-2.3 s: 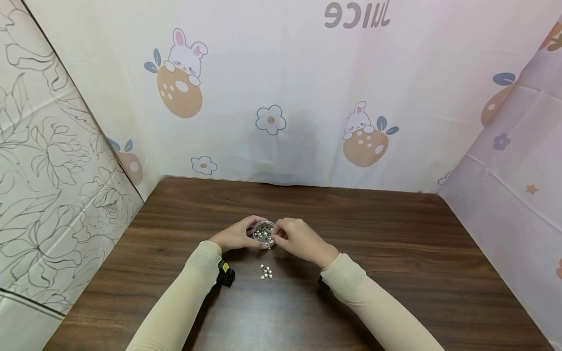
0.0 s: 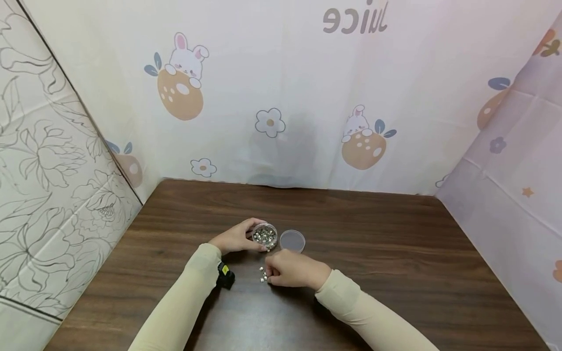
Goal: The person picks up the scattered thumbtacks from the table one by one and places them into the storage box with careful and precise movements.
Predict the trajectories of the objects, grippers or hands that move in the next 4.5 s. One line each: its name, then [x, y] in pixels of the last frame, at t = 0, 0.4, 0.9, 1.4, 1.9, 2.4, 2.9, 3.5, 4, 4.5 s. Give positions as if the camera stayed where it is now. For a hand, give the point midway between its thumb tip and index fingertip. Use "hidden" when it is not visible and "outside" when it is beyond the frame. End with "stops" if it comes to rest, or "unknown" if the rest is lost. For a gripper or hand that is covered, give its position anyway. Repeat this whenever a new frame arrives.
silver thumbtack: [268, 279] [268, 278] [267, 277] [268, 276] [270, 271] [271, 244] [271, 235] hidden hidden hidden
right hand: [280, 281] [280, 278] [280, 277] [280, 275] [280, 271] [279, 246] [280, 237] [279, 242] [278, 262] [279, 274]

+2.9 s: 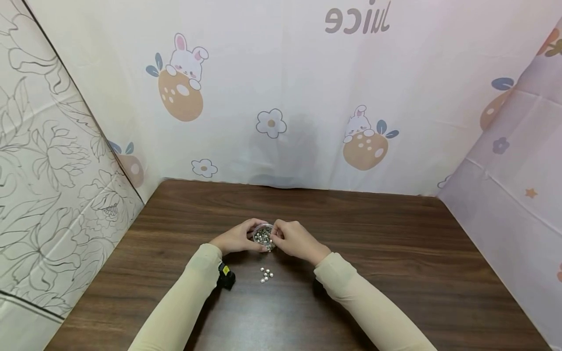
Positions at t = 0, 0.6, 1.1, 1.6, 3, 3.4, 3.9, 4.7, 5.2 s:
silver thumbtack: [271, 275] [271, 275] [271, 275] [271, 274] [271, 270] [270, 257] [269, 235] hidden hidden
right hand: [281, 238] [280, 242] [279, 263] [280, 275] [282, 269] [278, 258] [277, 239] [275, 240] [275, 259]

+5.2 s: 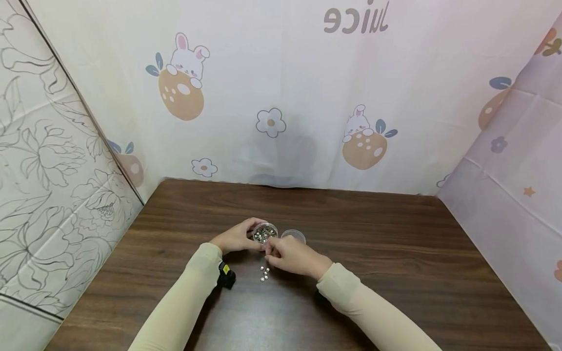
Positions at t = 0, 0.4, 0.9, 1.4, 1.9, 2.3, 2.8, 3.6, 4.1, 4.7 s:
silver thumbtack: [268, 269] [268, 269] [267, 269] [269, 269] [269, 267] [268, 252] [270, 233] hidden hidden hidden
right hand: [275, 258] [276, 270] [277, 272] [278, 272] [279, 269] [277, 254] [279, 236] [278, 247] [277, 270] [276, 280]

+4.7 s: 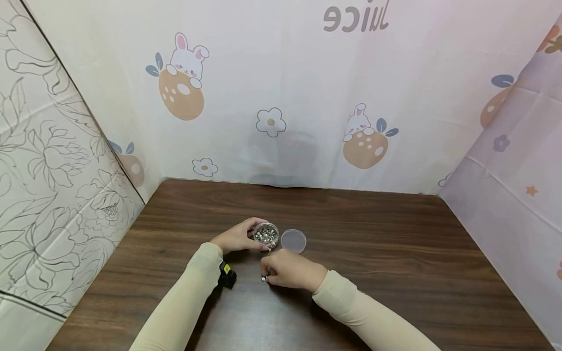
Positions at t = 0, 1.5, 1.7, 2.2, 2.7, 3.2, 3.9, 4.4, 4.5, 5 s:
silver thumbtack: [266, 278] [269, 251] [272, 240] [267, 233] hidden hidden hidden hidden hidden hidden
right hand: [276, 280] [278, 252] [279, 241] [275, 234] [272, 235] [275, 252] [273, 272] stops

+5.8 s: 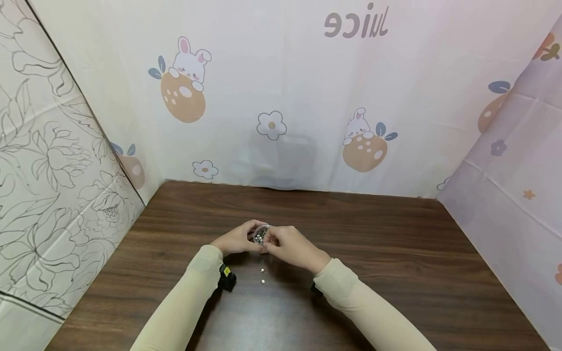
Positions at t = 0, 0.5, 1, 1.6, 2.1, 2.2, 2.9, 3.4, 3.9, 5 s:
silver thumbtack: [265, 246] [268, 234] hidden hidden hidden hidden hidden hidden hidden hidden
silver thumbtack: [263, 270] [263, 270] [263, 270] [263, 270] [261, 270] [261, 270] [263, 270] [264, 268] [264, 245] [266, 234]
right hand: [274, 248] [275, 235] [275, 242] [271, 266] [270, 273] [270, 273] [271, 273] [271, 270] [272, 250] [274, 237]

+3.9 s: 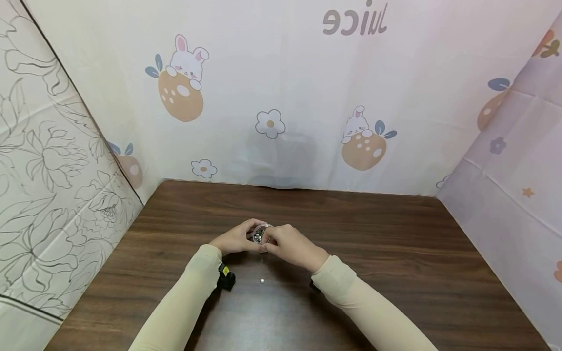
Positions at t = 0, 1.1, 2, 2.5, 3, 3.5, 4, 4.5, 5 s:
silver thumbtack: [263, 245] [265, 233] hidden hidden hidden hidden hidden hidden hidden
silver thumbtack: [262, 281] [262, 281] [262, 281] [260, 280] [261, 280] [260, 279] [265, 270] [270, 248] [271, 233]
right hand: [271, 249] [273, 237] [271, 271] [269, 282] [270, 283] [269, 283] [273, 273] [278, 250] [279, 236]

